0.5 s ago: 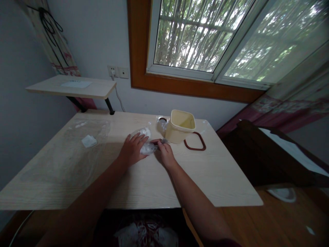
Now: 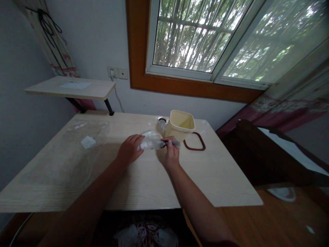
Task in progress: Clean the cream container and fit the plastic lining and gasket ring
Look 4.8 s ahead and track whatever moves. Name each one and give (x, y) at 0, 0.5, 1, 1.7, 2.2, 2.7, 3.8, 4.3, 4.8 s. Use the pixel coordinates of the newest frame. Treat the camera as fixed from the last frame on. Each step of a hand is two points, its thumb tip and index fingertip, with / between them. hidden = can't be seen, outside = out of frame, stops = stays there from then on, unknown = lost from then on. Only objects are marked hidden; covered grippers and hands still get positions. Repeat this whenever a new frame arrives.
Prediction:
knotted clear plastic bag of trash: (150, 142) (147, 139) (142, 147) (137, 152) (139, 151) (136, 154) (136, 153) (136, 153) (139, 149)
left hand: (141, 149)/(146, 138) (142, 142)/(142, 138) (141, 141)/(139, 132) (137, 136)/(136, 137) (133, 134)/(135, 134) (139, 138)/(138, 134) (131, 134)/(133, 135) (131, 134)/(133, 135) (134, 139)/(134, 137)
right hand: (170, 140)/(161, 141) (157, 144)/(160, 133) (150, 148)/(147, 142) (146, 153)/(144, 147) (153, 146)/(150, 142) (144, 155)/(138, 149) (139, 163)/(137, 150) (140, 160)/(138, 147) (149, 153)/(147, 141)

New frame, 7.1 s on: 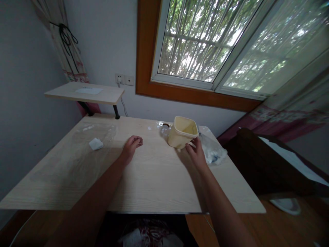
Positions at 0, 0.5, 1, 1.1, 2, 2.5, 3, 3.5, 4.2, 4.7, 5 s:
cream plastic container: (184, 132) (177, 131) (160, 132) (154, 134) (157, 138) (157, 135) stops
left hand: (140, 139)/(140, 139) (146, 144)/(146, 135) (146, 143)/(142, 132) (146, 144)/(140, 130) (149, 150)/(144, 137) (149, 148)/(145, 136) (147, 148)/(144, 135) (120, 134)/(120, 131) (100, 149)/(99, 149) (101, 147)/(99, 146) (97, 149)/(99, 146)
right hand: (187, 145)/(193, 134) (184, 141)/(186, 130) (177, 132)/(169, 130) (173, 133)/(164, 132) (162, 154)/(166, 138) (162, 150)/(163, 140) (163, 149)/(165, 139) (164, 151)/(167, 138) stops

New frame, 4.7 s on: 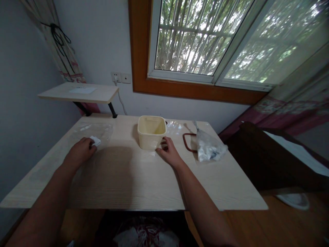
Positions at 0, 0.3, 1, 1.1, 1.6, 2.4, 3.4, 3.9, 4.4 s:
small white folded wipe: (95, 141) (95, 142) (105, 140) (110, 138) (138, 151) (150, 155) (159, 149) stops
left hand: (95, 147)/(94, 145) (92, 149)/(94, 145) (101, 141)/(100, 140) (107, 139)/(105, 138) (135, 148)/(133, 148) (148, 153)/(146, 152) (134, 142)/(134, 143) (142, 146)/(141, 134) (138, 149)/(136, 136)
right hand: (158, 150)/(161, 137) (158, 150)/(161, 137) (161, 149)/(164, 138) (162, 149)/(164, 140) (160, 151)/(161, 156) (152, 156)/(152, 159) (162, 148)/(163, 149) stops

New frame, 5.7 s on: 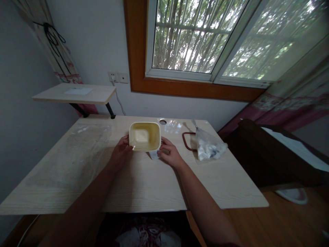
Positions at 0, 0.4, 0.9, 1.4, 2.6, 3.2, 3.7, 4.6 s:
small white folded wipe: (154, 154) (153, 153) (164, 143) (153, 139) (143, 146) stops
left hand: (132, 146)/(131, 146) (136, 146)/(134, 147) (136, 145)/(134, 146) (140, 145)/(137, 147) stops
right hand: (157, 152)/(157, 152) (159, 150)/(155, 145) (166, 141)/(165, 141) (157, 147)/(154, 143) (146, 152)/(145, 144) (144, 153)/(144, 144) (146, 152)/(146, 143) (148, 151)/(147, 143)

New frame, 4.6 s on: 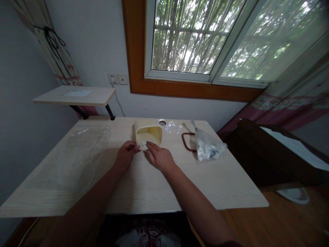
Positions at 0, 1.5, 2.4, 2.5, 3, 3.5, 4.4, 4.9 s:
small white folded wipe: (143, 146) (148, 143) (150, 144) (147, 145) (149, 143) (145, 145) stops

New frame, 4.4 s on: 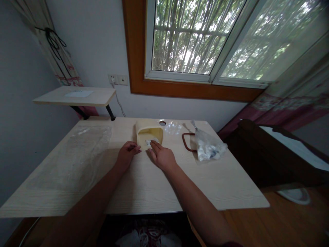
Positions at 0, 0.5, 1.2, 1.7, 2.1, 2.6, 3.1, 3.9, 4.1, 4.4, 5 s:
small white folded wipe: (149, 144) (147, 144) (152, 142) (154, 142) (149, 143) (147, 144) (149, 144) (150, 144) (148, 145) (155, 141) (150, 145)
left hand: (141, 146)/(137, 148) (140, 146)/(137, 147) (137, 138)/(134, 139) (146, 136)/(143, 138) (145, 136)/(143, 138) (146, 137)/(144, 139) (147, 138)/(145, 140) (148, 139)/(145, 141) (148, 139)/(146, 141) (148, 139)/(145, 141) (150, 141)/(148, 143)
right hand: (150, 151)/(150, 143) (150, 152)/(149, 143) (155, 148)/(152, 142) (157, 148)/(155, 141) (154, 150)/(152, 141) (151, 152)/(149, 143) (154, 152)/(152, 141) (154, 152)/(153, 141) (151, 154)/(149, 142) (157, 150)/(157, 140) (153, 154)/(148, 142)

